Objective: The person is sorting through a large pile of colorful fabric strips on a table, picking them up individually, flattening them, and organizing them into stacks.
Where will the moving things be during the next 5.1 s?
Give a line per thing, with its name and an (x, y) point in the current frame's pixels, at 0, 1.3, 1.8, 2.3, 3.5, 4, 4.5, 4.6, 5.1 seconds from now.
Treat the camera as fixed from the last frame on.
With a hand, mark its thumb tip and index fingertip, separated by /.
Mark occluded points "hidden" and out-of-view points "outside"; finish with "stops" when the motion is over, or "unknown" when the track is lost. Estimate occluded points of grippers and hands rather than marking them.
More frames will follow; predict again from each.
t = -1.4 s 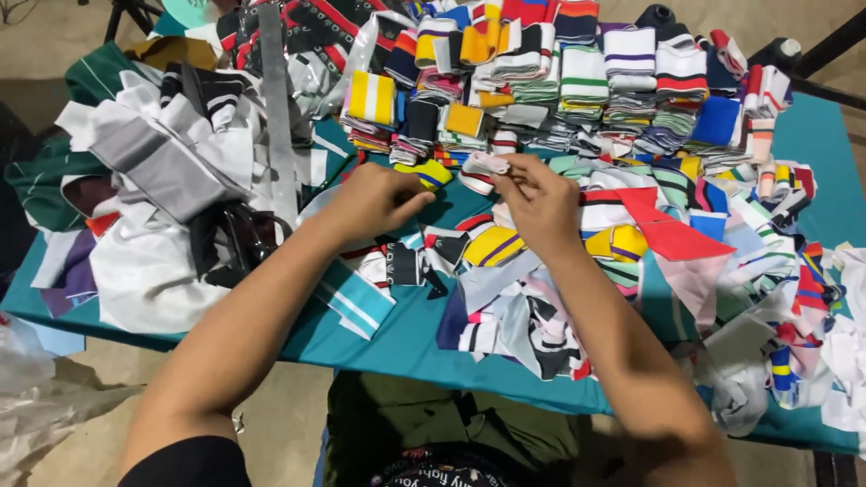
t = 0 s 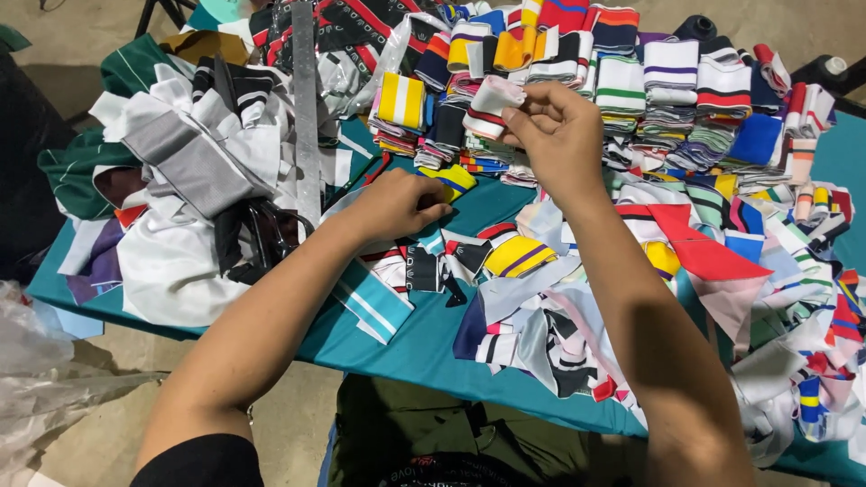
teal fabric strip with white stripes: (369, 299) (369, 299) (369, 299) (369, 299) (369, 299) (369, 299) (379, 213) (399, 206) (406, 269)
folded white-grey strip with red stripe: (492, 110) (561, 126) (552, 124) stops
black and red lettered fabric strip: (424, 268) (424, 268) (424, 268) (424, 268) (424, 268) (424, 268) (432, 252) (444, 237) (462, 251)
left hand: (449, 214)/(451, 200) (454, 202)/(450, 205) (616, 303)/(649, 266) (683, 335)/(697, 315) (624, 281)/(633, 269) (398, 254)/(399, 240) (403, 269)/(403, 261) (395, 261)/(394, 252) (392, 247)/(379, 236)
right hand: (504, 114)/(513, 93) (548, 152)/(564, 143) (572, 316)/(565, 314) (740, 314)/(663, 291) (740, 323)/(731, 294) (493, 259)/(474, 217) (463, 225)/(459, 216) (483, 201)/(478, 192) (478, 261)/(480, 268)

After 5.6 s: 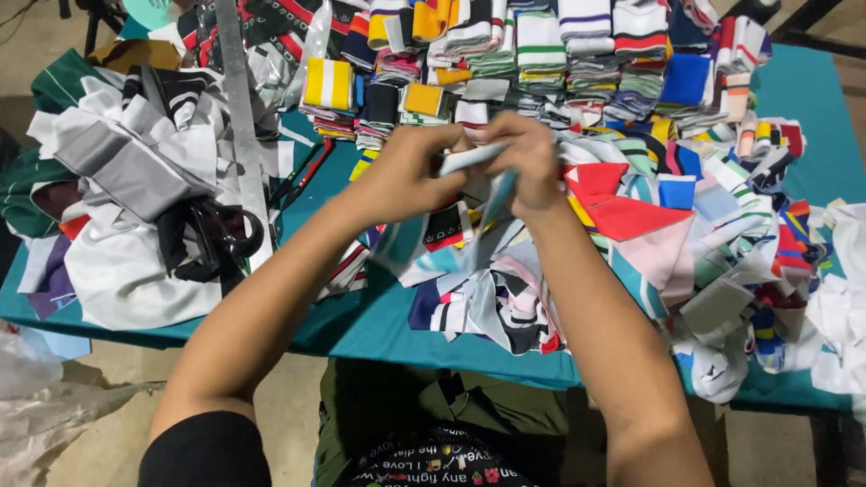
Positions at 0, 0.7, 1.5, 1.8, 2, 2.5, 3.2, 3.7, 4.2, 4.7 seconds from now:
teal fabric strip with white stripes: (474, 169) (489, 162) (478, 148) (489, 149) (502, 156) (500, 176) (484, 182) (481, 185) (481, 175) (471, 184)
left hand: (470, 175)/(467, 170) (464, 171)/(471, 157) (482, 169)/(472, 122) (484, 178)/(476, 128) (490, 185)/(493, 186) (496, 214)/(506, 156) (467, 175)/(496, 158) (471, 178)/(495, 167) (478, 184)/(493, 182) (459, 172)/(484, 154)
right hand: (490, 149)/(477, 129) (513, 120)/(498, 124) (516, 130)/(495, 113) (512, 138)/(496, 123) (535, 117)/(518, 103) (509, 132)/(504, 126) (513, 140)/(490, 130) (513, 143)/(487, 133) (506, 145)/(492, 134) (494, 148)/(500, 131)

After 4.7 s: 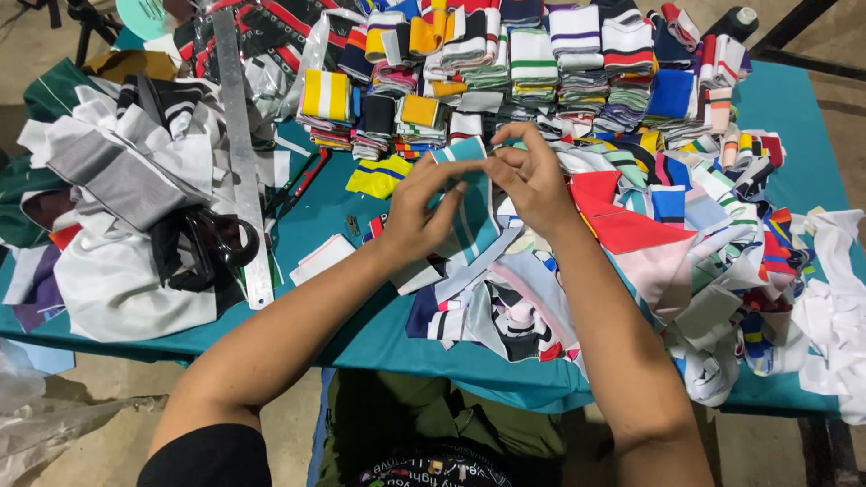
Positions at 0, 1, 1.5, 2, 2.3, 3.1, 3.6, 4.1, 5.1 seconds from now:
teal fabric strip with white stripes: (470, 196) (503, 160) (484, 181) (473, 196) (472, 190) (454, 176) (489, 204) (467, 213) (477, 201)
left hand: (457, 184)/(481, 167) (481, 202)/(464, 165) (490, 207)/(488, 196) (477, 194)/(473, 192) (456, 182)/(474, 164) (418, 165)/(411, 128) (441, 159)/(423, 153) (457, 163)/(457, 162) (483, 194)/(486, 162)
right hand: (491, 161)/(496, 145) (512, 167)/(518, 103) (493, 187)/(481, 132) (467, 197)/(457, 141) (466, 194)/(480, 153) (478, 178)/(469, 181) (482, 178)/(473, 178) (473, 199)/(463, 202) (476, 174)/(469, 189)

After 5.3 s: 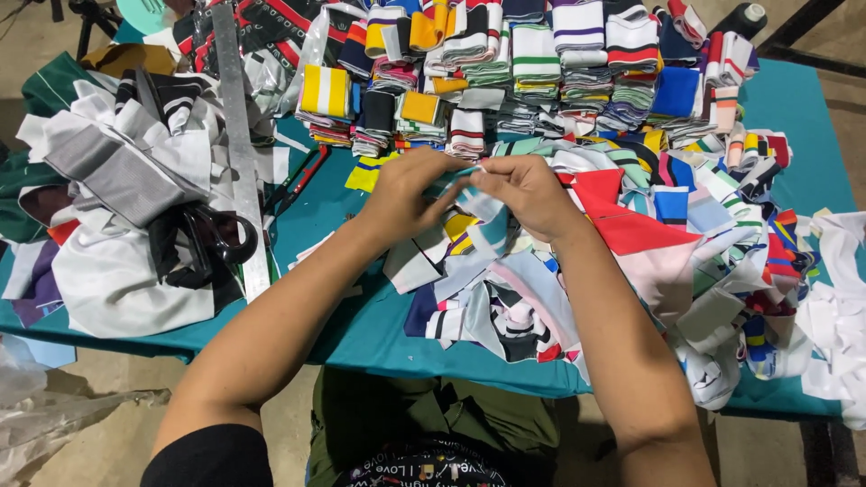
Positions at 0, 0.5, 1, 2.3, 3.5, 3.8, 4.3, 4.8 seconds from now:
teal fabric strip with white stripes: (479, 206) (465, 182) (469, 161) (470, 191) (465, 182) (459, 181) (480, 231) (479, 190)
left hand: (467, 182)/(474, 166) (451, 184)/(451, 175) (430, 157)/(438, 149) (472, 188)/(470, 181) (462, 171)/(450, 177) (460, 166)/(441, 171) (418, 268)/(431, 261) (432, 210)/(431, 222)
right hand: (472, 174)/(464, 183) (474, 180)/(463, 171) (499, 149)/(498, 138) (475, 172)/(470, 159) (469, 170)/(470, 165) (491, 145)/(495, 144) (561, 154)/(565, 152) (565, 146)/(553, 143)

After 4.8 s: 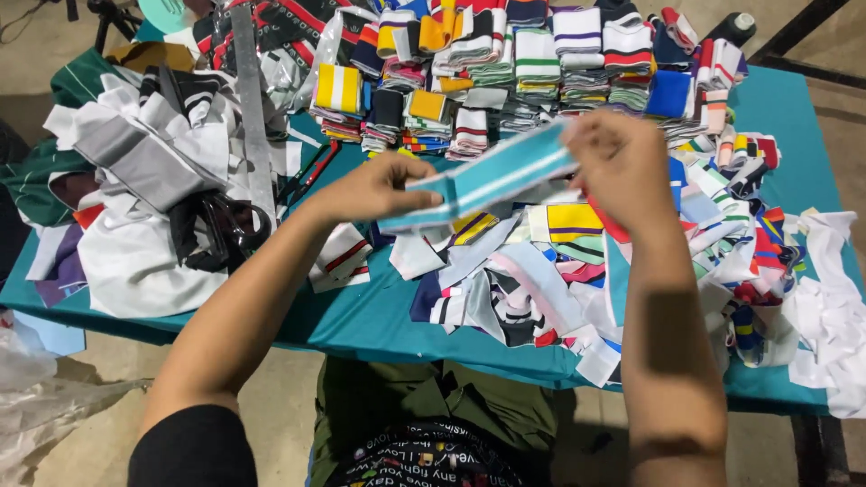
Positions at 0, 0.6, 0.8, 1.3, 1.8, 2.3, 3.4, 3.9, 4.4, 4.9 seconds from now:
teal fabric strip with white stripes: (490, 179) (498, 167) (504, 165) (498, 174) (502, 169) (500, 174) (504, 150) (457, 174) (458, 178) (464, 172)
left hand: (446, 196)/(444, 208) (425, 187)/(431, 169) (422, 184)/(425, 176) (434, 205)/(437, 203) (432, 195)/(430, 198) (433, 206)/(443, 200) (415, 160)/(418, 162) (414, 150)/(416, 159) (446, 193)/(440, 180) (436, 193)/(439, 186)
right hand: (570, 139)/(559, 135) (595, 131)/(594, 129) (605, 128)/(603, 126) (587, 135)/(587, 131) (595, 131)/(594, 130) (597, 127)/(596, 126) (607, 116)/(607, 114) (498, 144)/(497, 139) (457, 171)/(458, 161) (468, 157)/(468, 155)

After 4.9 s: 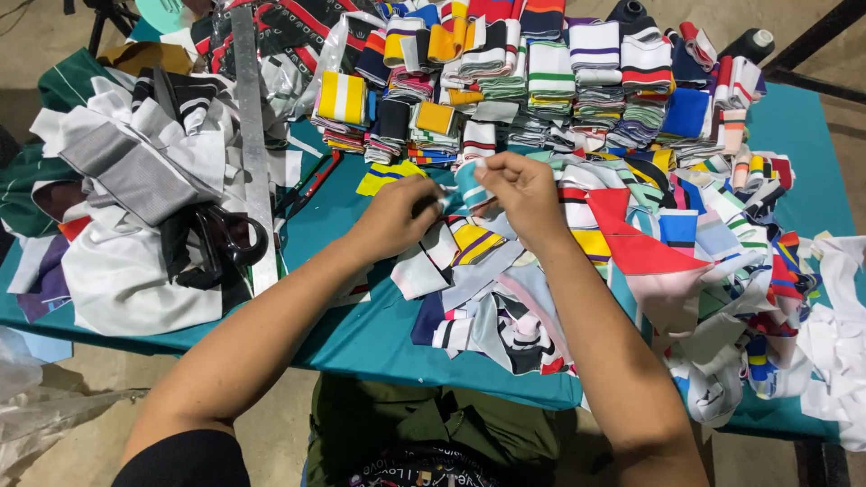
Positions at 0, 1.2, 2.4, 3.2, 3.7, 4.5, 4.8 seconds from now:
teal fabric strip with white stripes: (470, 187) (477, 173) (473, 172) (447, 197) (447, 195) (442, 193) (440, 191)
left hand: (441, 206)/(443, 200) (412, 157)/(421, 152) (393, 144)/(399, 150) (450, 192)/(450, 191) (444, 186)/(445, 184) (448, 191)/(450, 185) (442, 184)/(446, 179)
right hand: (475, 172)/(475, 170) (549, 139)/(540, 139) (548, 144)/(548, 130) (453, 189)/(454, 179) (454, 192)/(452, 181) (454, 196)/(445, 191) (451, 199)/(449, 184)

